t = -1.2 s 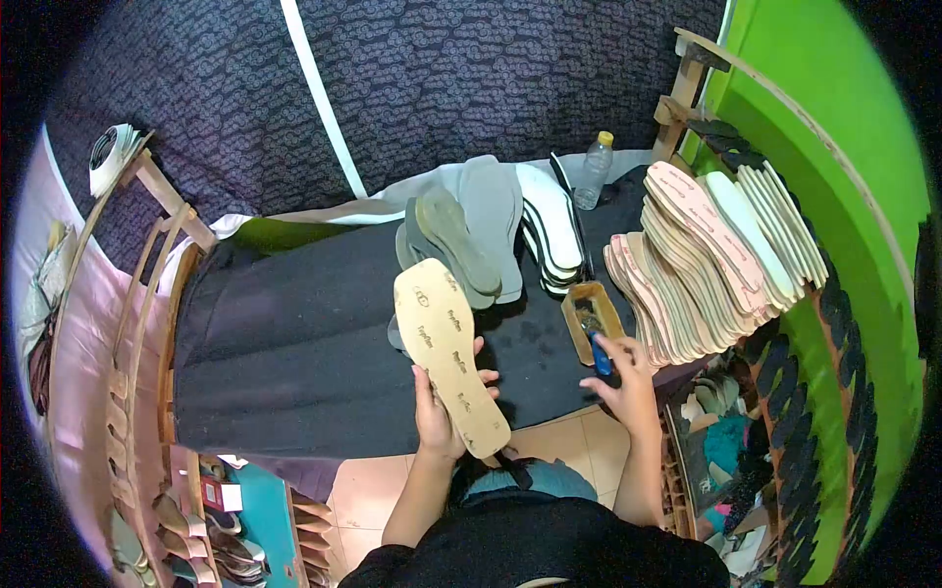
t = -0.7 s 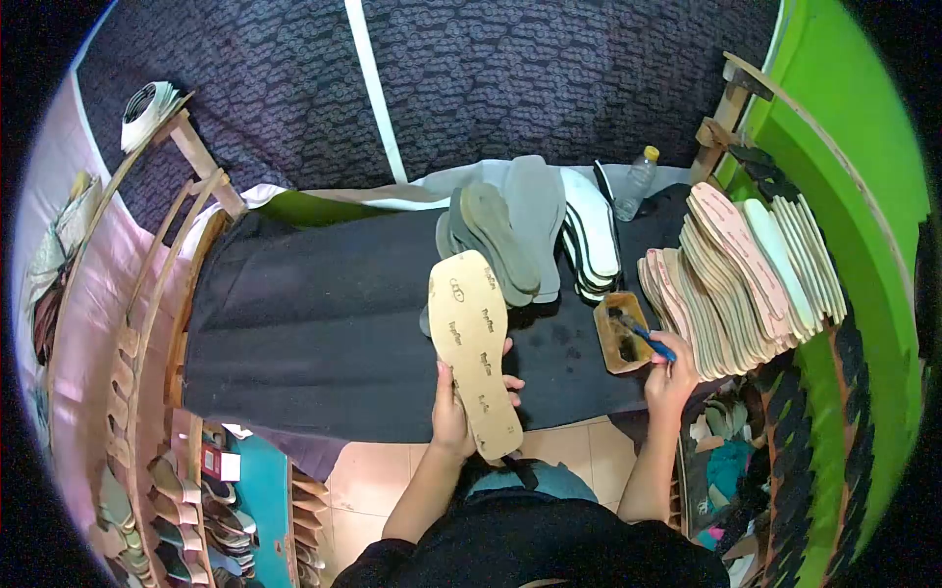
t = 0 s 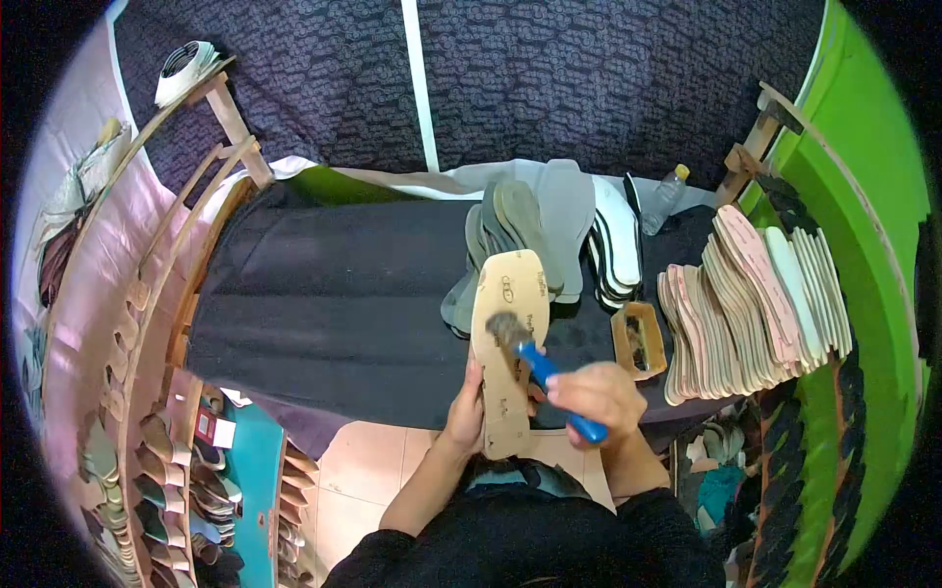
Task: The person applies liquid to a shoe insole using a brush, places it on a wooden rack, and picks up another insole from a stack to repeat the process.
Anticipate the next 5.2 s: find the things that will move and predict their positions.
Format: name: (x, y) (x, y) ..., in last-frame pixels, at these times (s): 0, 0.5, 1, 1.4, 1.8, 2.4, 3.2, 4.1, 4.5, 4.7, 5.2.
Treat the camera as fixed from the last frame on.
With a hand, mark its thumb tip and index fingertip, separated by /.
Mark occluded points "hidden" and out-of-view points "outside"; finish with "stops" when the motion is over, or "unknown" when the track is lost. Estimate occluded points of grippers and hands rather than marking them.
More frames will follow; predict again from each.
tan printed insole: (506, 353) (523, 359) (525, 357) (518, 355) (512, 354) (504, 353) (506, 354) (500, 353) (479, 352) (482, 353) (491, 356)
blue-handled brush: (542, 372) (553, 339) (551, 389) (566, 371) (580, 339) (581, 365) (572, 346) (554, 379) (518, 442) (521, 400) (518, 396)
left hand: (469, 356)/(513, 343) (487, 365)/(515, 342) (488, 362)/(511, 343) (480, 359)/(523, 348) (468, 354)/(528, 356) (461, 354)/(518, 350) (459, 358)/(520, 351) (464, 357)/(506, 335) (441, 354)/(489, 331) (449, 356)/(492, 333) (460, 364)/(499, 339)
right hand: (564, 414)/(556, 391) (555, 393)/(553, 372) (575, 414)/(562, 390) (592, 400)/(579, 377) (599, 388)/(590, 361) (608, 391)/(595, 368) (587, 396)/(580, 370) (571, 416)/(561, 394) (536, 461)/(521, 454) (534, 428)/(525, 414) (538, 431)/(524, 415)

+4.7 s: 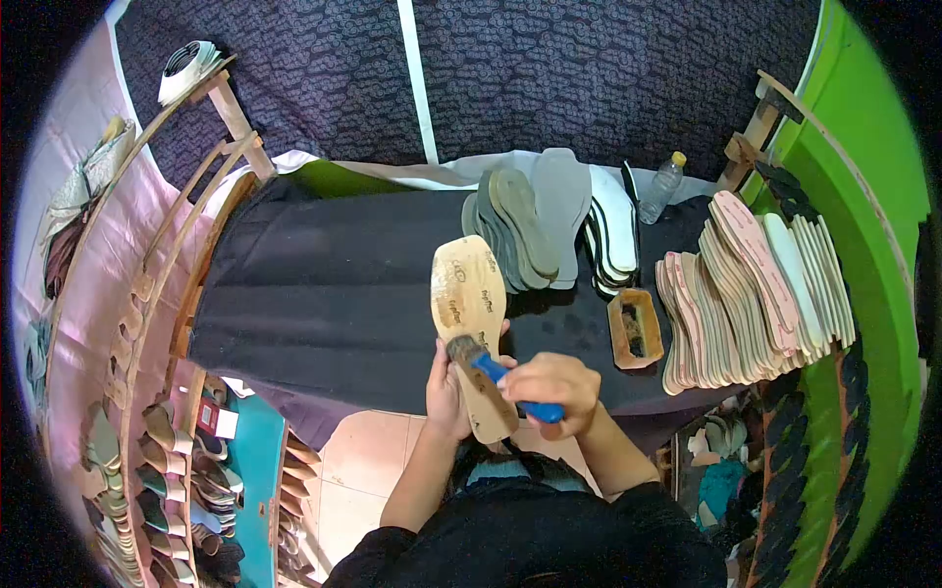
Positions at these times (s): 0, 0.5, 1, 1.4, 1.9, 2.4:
tan printed insole: (473, 335) (482, 339) (481, 336) (465, 329) (453, 327) (453, 325)
blue-handled brush: (503, 378) (501, 373) (514, 383) (519, 397) (507, 367) (501, 348)
left hand: (439, 338)/(482, 316) (450, 346)/(490, 321) (451, 342)/(492, 319) (436, 332)/(478, 308) (424, 330)/(463, 307) (425, 329)/(464, 304)
right hand: (517, 407)/(508, 391) (520, 409)/(507, 392) (534, 403)/(521, 389) (537, 408)/(525, 399) (519, 390)/(511, 376) (518, 375)/(510, 361)

